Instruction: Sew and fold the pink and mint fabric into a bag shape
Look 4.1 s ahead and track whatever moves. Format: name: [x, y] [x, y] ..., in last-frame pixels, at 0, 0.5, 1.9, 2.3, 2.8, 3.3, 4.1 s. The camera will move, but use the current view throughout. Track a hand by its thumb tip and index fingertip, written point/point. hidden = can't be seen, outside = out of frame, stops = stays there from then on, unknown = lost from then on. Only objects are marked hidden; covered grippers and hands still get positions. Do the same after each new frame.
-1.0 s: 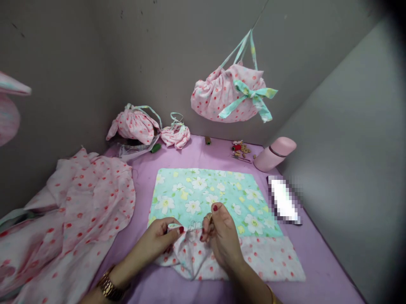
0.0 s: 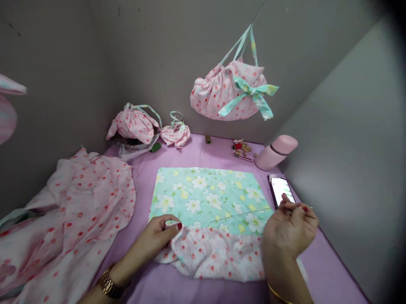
sewing needle with green thread: [307, 208] [187, 231] stops
left hand: [184, 224]/[180, 233] [184, 229]/[183, 236] [173, 223]/[170, 225] [173, 227]/[172, 231] [173, 230]/[168, 237] [171, 226]/[174, 218] [174, 225]/[176, 226]
right hand: [297, 204]/[305, 209] [186, 239]/[184, 237] [188, 228]/[192, 238] stops

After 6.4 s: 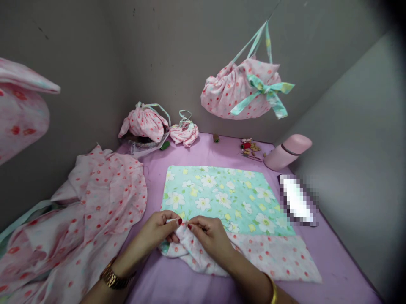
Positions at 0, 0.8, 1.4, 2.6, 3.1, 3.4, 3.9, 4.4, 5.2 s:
pink dotted and mint floral fabric piece: [231, 220] [230, 220] [231, 220] [230, 219] [233, 220] [227, 220] [219, 222] [227, 225] [233, 222]
sewing needle with green thread: [186, 223] [187, 225] [187, 226] [190, 225] [191, 222] [193, 223] hidden hidden [204, 233]
left hand: [186, 220]/[182, 225] [187, 224]/[185, 228] [185, 223]/[183, 229] [189, 224]/[186, 228] [194, 225]/[190, 229] [197, 228]/[192, 231] [192, 228]/[187, 230] [211, 234]/[205, 239] [209, 234]/[204, 241]
right hand: [191, 226]/[184, 229] [191, 229]/[188, 232] [192, 229]/[187, 231] [192, 227]/[189, 231] [191, 224]/[192, 228] [194, 228]/[190, 215] [273, 237]/[282, 250] [302, 234]/[308, 245] [209, 235]/[205, 244]

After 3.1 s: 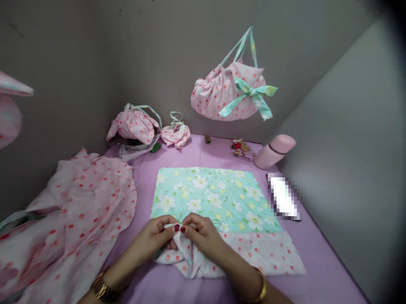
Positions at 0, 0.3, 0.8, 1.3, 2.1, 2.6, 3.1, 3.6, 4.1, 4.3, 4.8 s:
pink dotted and mint floral fabric piece: [221, 220] [216, 220] [209, 223] [216, 226] [221, 223] [221, 224] [221, 224] [225, 221] stops
sewing needle with green thread: [180, 225] [182, 226] hidden hidden [193, 236] [258, 198] [290, 200] [196, 235] [201, 225] [196, 232] [192, 234]
left hand: [183, 228]/[178, 233] [186, 231]/[181, 235] [181, 232]/[176, 234] [200, 236]/[194, 242] [197, 237]/[193, 244] [196, 235]/[195, 243] [196, 236]/[195, 244] [196, 236]/[193, 245] [193, 232]/[189, 241] stops
right hand: [179, 228]/[181, 232] [183, 232]/[179, 219] [260, 234]/[268, 246] [286, 229]/[290, 239] [198, 237]/[193, 247] [257, 195]/[260, 197] [287, 199]/[295, 202] [197, 236]/[201, 245] [204, 226]/[203, 234] [201, 233]/[197, 240] [199, 236]/[191, 240]

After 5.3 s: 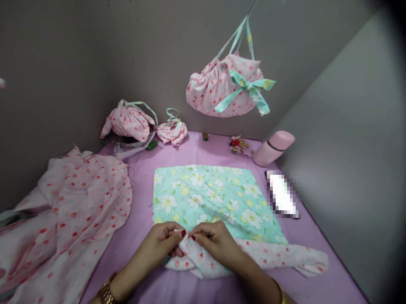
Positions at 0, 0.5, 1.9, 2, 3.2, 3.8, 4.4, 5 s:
pink dotted and mint floral fabric piece: [222, 219] [222, 218] [222, 218] [222, 218] [221, 221] [215, 222] [219, 222] [221, 219]
sewing needle with green thread: [188, 233] [189, 232] [189, 233] [188, 234] [186, 231] [222, 198] [281, 197] [188, 231]
right hand: [194, 235]/[188, 239] [194, 236]/[189, 240] [192, 236]/[189, 242] [192, 237]/[188, 242] [189, 237]/[185, 234] [224, 198]/[226, 200] [279, 195]/[283, 199] [188, 232]/[193, 239]

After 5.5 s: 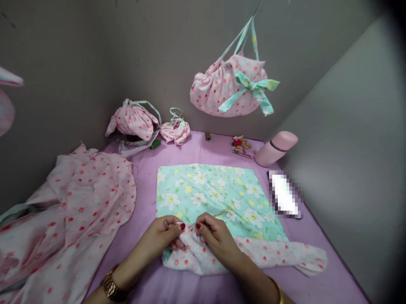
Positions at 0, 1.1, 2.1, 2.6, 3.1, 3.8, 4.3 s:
sewing needle with green thread: [195, 224] [188, 227] [188, 227] stops
right hand: [199, 224]/[196, 233] [193, 232]/[187, 233] [194, 231]/[186, 233] [192, 230]/[189, 237] [192, 232]/[189, 238] [194, 232]/[190, 225] [196, 233]/[195, 230]

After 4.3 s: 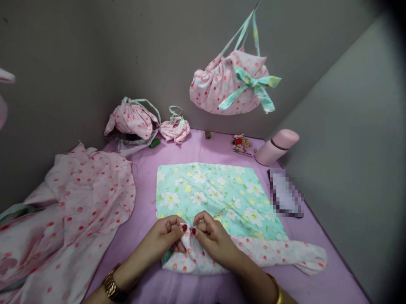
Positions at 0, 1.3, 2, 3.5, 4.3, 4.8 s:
right hand: [196, 232]/[195, 229] [197, 229]/[197, 236] [197, 232]/[190, 236] [196, 231]/[190, 235] [196, 230]/[193, 229] [191, 230]/[189, 233]

